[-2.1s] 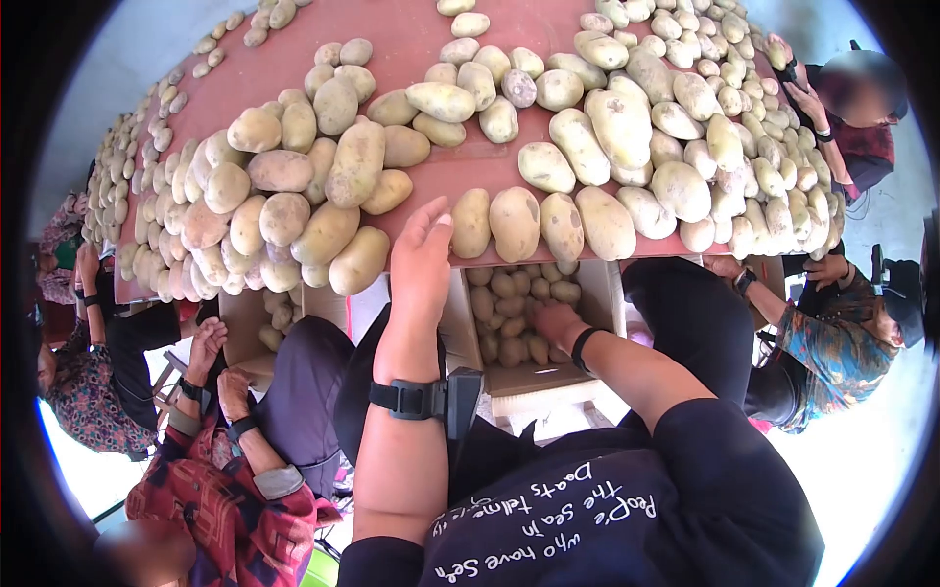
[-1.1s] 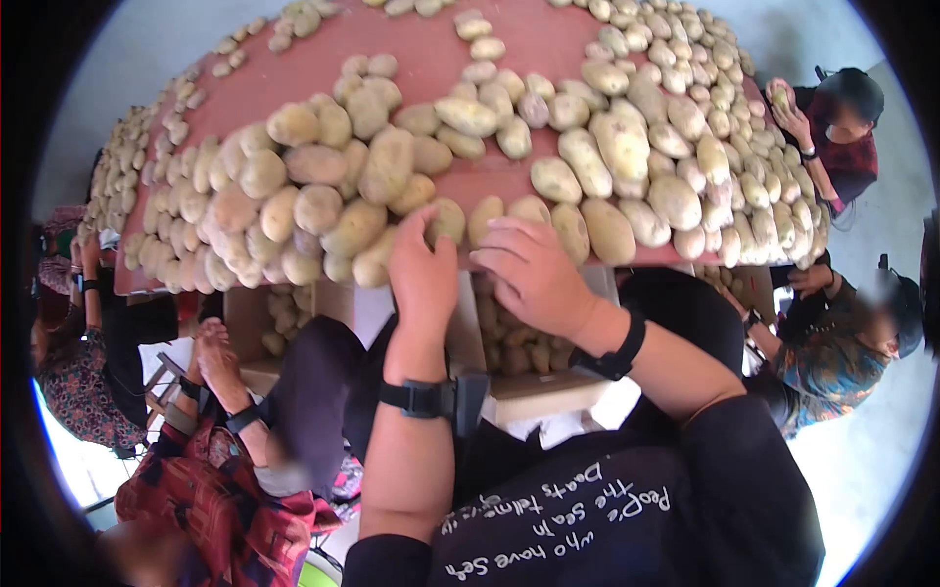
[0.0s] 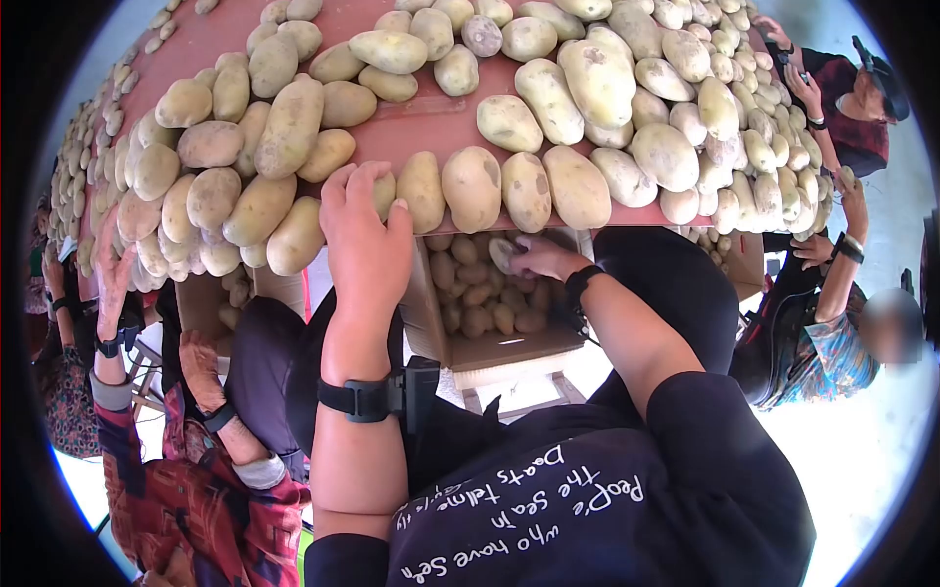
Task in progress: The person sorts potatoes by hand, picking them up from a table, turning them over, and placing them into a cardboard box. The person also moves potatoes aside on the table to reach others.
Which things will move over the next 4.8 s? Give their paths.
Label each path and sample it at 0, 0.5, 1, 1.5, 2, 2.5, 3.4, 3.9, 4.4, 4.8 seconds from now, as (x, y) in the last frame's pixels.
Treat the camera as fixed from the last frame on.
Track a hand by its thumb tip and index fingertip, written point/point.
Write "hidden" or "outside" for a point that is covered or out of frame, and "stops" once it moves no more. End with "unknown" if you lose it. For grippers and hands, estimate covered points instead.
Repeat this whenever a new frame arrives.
small greenish-yellow potato: (379, 192) (381, 193) (376, 184) (370, 192) (352, 185) (356, 191) (329, 207) hidden hidden hidden
slim yellow potato: (420, 191) (420, 191) (420, 191) (420, 191) (420, 191) (420, 191) (420, 191) (399, 183) (386, 180) (387, 178)
large oblong potato: hidden hidden hidden hidden hidden hidden (500, 283) (479, 216) (421, 189) (429, 184)
left hand: (395, 208)/(383, 169) (398, 207)/(385, 167) (385, 210)/(359, 154) (387, 224)/(361, 167) (367, 215)/(349, 174) (371, 211)/(350, 180) (406, 239)/(397, 186) (409, 224)/(387, 176) stops
right hand: (509, 266)/(509, 257) (537, 302)/(533, 293) (530, 296)/(528, 288) (527, 286)/(526, 278) (530, 295)/(531, 291) (525, 295)/(528, 293) (549, 307)/(491, 260) (505, 254)/(497, 156) (448, 224)/(438, 147) (463, 235)/(458, 148)

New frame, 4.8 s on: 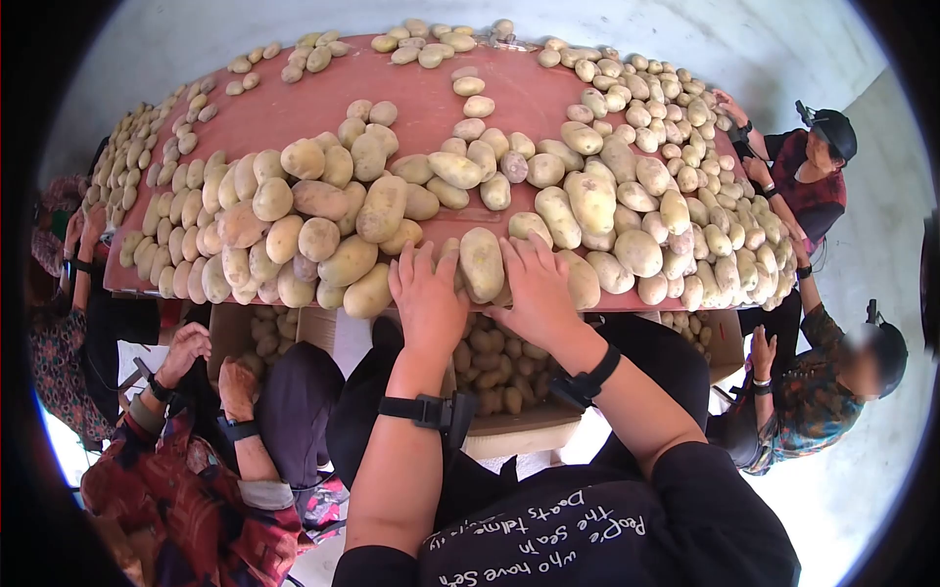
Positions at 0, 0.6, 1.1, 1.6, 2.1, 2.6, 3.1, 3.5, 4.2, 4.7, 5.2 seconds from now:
large oblong potato: (482, 264) (477, 264) (481, 257) (457, 245) (429, 231) (433, 232) (529, 237) (454, 223) (462, 221) stops
left hand: (460, 294)/(453, 251) (460, 291)/(451, 252) (474, 299)/(478, 237) (474, 270)/(444, 228) (439, 250)/(414, 222) (446, 255)/(418, 221) (506, 299)/(493, 237) (494, 300)/(484, 249) (458, 258)/(458, 246) (470, 250)/(478, 241) (476, 250)/(483, 244)
right hand: (500, 302)/(505, 241) (511, 297)/(523, 246) (503, 296)/(519, 245) (491, 302)/(491, 258) (550, 308)/(549, 266) (549, 306)/(559, 258) (517, 256)/(533, 193) (482, 234)/(452, 212) (539, 379)/(527, 372) (480, 339)/(480, 327) (482, 353)/(477, 335)

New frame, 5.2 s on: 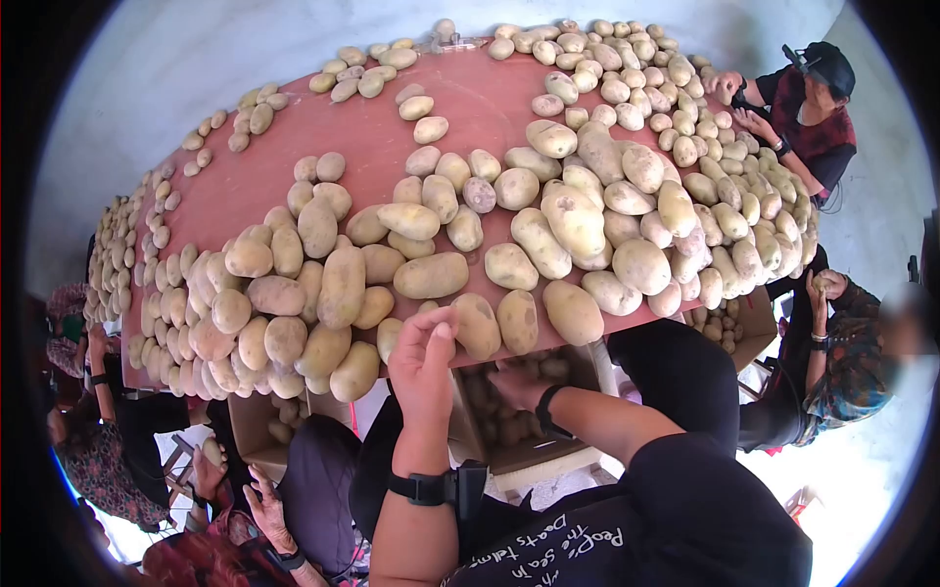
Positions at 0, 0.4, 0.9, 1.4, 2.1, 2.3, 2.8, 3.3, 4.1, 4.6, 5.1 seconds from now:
smooth oval tan potato: hidden (513, 383) (491, 223) stops
oval potato with dark eyes: hidden hidden hidden hidden hidden hidden hidden (509, 418) (475, 279) stops
left hand: (440, 326)/(448, 313) (398, 330)/(404, 319) (410, 328)/(415, 315) (414, 323)/(417, 312) (398, 328)/(402, 315) (409, 327)/(413, 314) (416, 322)/(420, 309) (402, 328)/(405, 317) (398, 328)/(402, 315) (410, 326)/(413, 313) unknown
right hand: (495, 388)/(487, 370) (536, 378)/(497, 370) (505, 399)/(500, 388) (497, 391)/(499, 390) (510, 428)/(496, 421) (501, 386)/(497, 372) (493, 366)/(492, 354) (526, 414)/(511, 405) (467, 374)/(460, 350) (461, 349)/(457, 327) (516, 419)/(501, 411)

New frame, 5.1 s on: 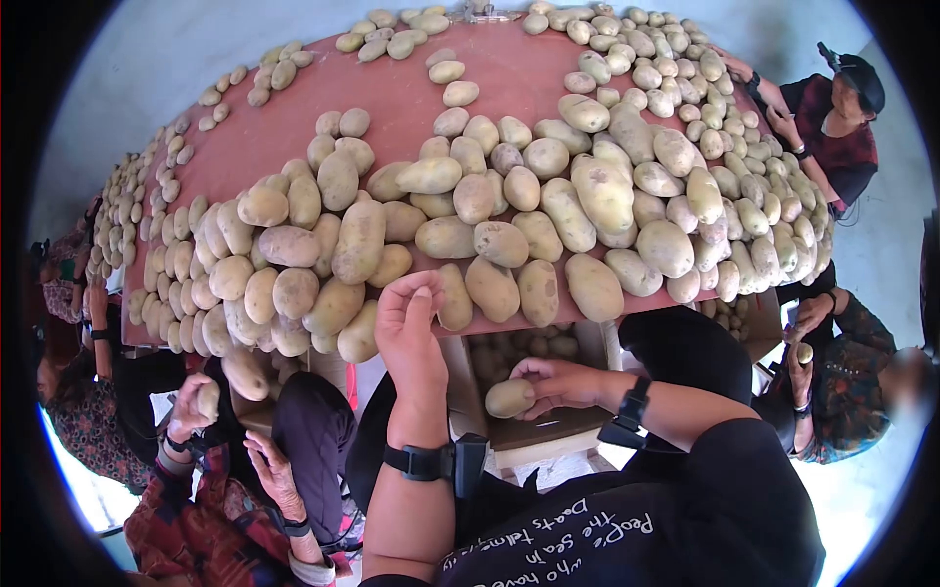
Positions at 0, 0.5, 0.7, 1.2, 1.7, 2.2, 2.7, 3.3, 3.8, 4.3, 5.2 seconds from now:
plump greenish potato: (510, 398) (553, 159) stops
pale oval potato: hidden hidden hidden hidden hidden hidden (527, 270) (503, 166) stops
pale oblong potato: hidden hidden hidden hidden hidden hidden hidden hidden hidden (537, 356) (539, 204)
right hand: (527, 393)/(511, 383) (499, 381)/(488, 392) (491, 376)/(490, 365) (487, 349)/(484, 341) (521, 360)/(520, 357) (540, 385)/(543, 377) (576, 299)/(523, 309) (526, 331)/(526, 321) (530, 333)/(530, 329) (568, 374)/(553, 355) (546, 343)/(547, 331)

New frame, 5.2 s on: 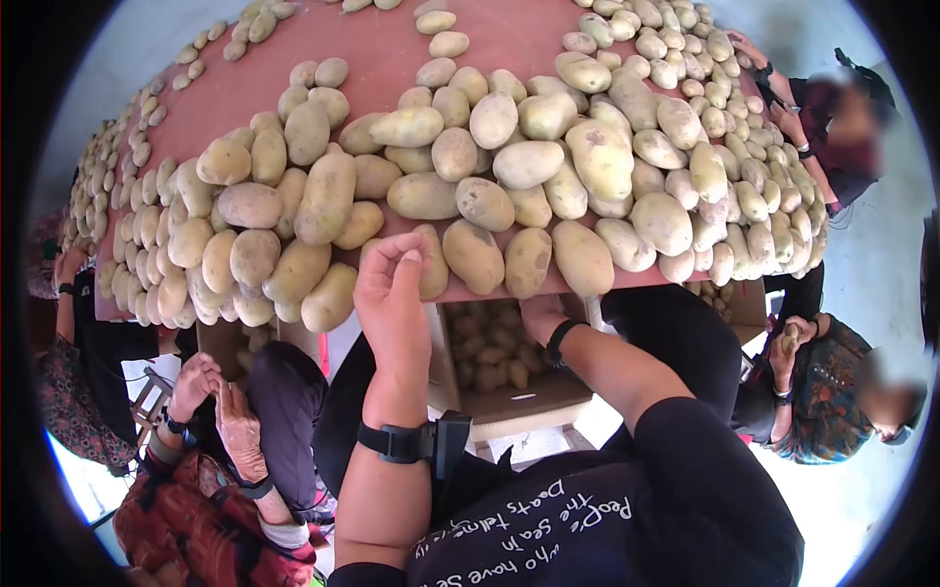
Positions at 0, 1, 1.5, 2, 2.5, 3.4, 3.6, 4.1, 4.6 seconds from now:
round yellow potato: hidden hidden (509, 361) (396, 166) stops
oblong yellow potato: hidden hidden hidden hidden hidden hidden hidden (483, 363) (411, 237)
small round tan potato: hidden hidden hidden hidden hidden hidden hidden (509, 380) (472, 340)
left hand: (412, 251)/(415, 238) (401, 252)/(407, 239) (328, 274)/(328, 261) (339, 274)/(339, 261) (381, 262)/(387, 251) (395, 249)/(401, 239) (387, 250)/(391, 239) (329, 271)/(329, 258) (395, 271)/(388, 246)
right hand: (525, 313)/(528, 300) (526, 285)/(532, 275) (512, 372)/(500, 356) (462, 353)/(427, 343) (515, 325)/(515, 314) (496, 316)/(495, 304) (501, 317)/(499, 307) (492, 355)/(490, 363) (474, 325)/(452, 328)

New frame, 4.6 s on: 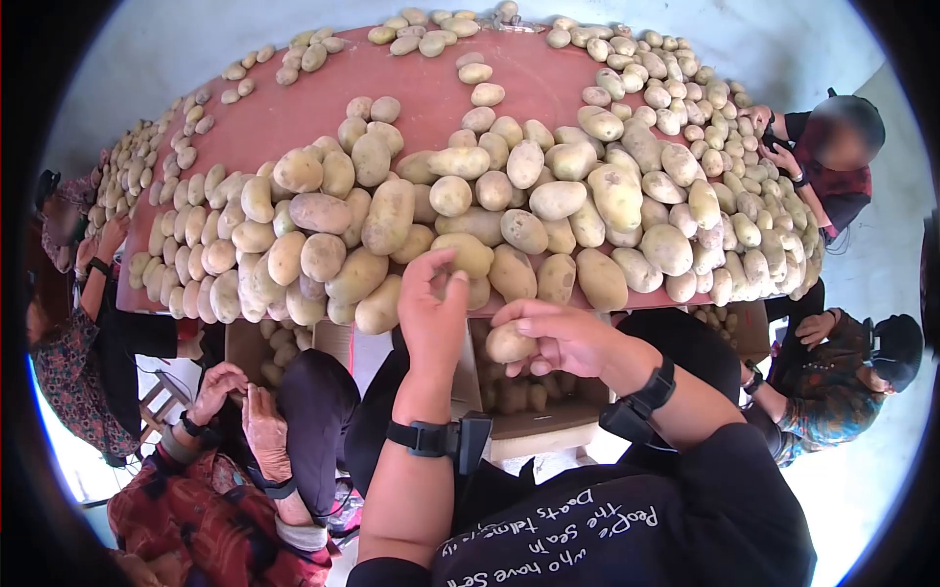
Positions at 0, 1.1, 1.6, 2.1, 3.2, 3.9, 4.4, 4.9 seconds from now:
small round tan potato: (511, 342) (577, 246) stops
pinkish oval potato: hidden hidden hidden hidden (502, 132) (498, 159) stops
left hand: (455, 276)/(449, 256) (447, 263)/(448, 251) (459, 254)/(460, 242) (454, 261)/(453, 243) (433, 271)/(434, 254) (417, 265)/(417, 249) (454, 257)/(457, 250) (480, 259)/(485, 254)
right hand: (520, 320)/(498, 326) (545, 356)/(540, 346) (542, 349)/(537, 330) (540, 357)/(545, 347) (512, 147)/(521, 121) (530, 374)/(531, 371) (501, 377)/(499, 362) (491, 372)/(490, 355)

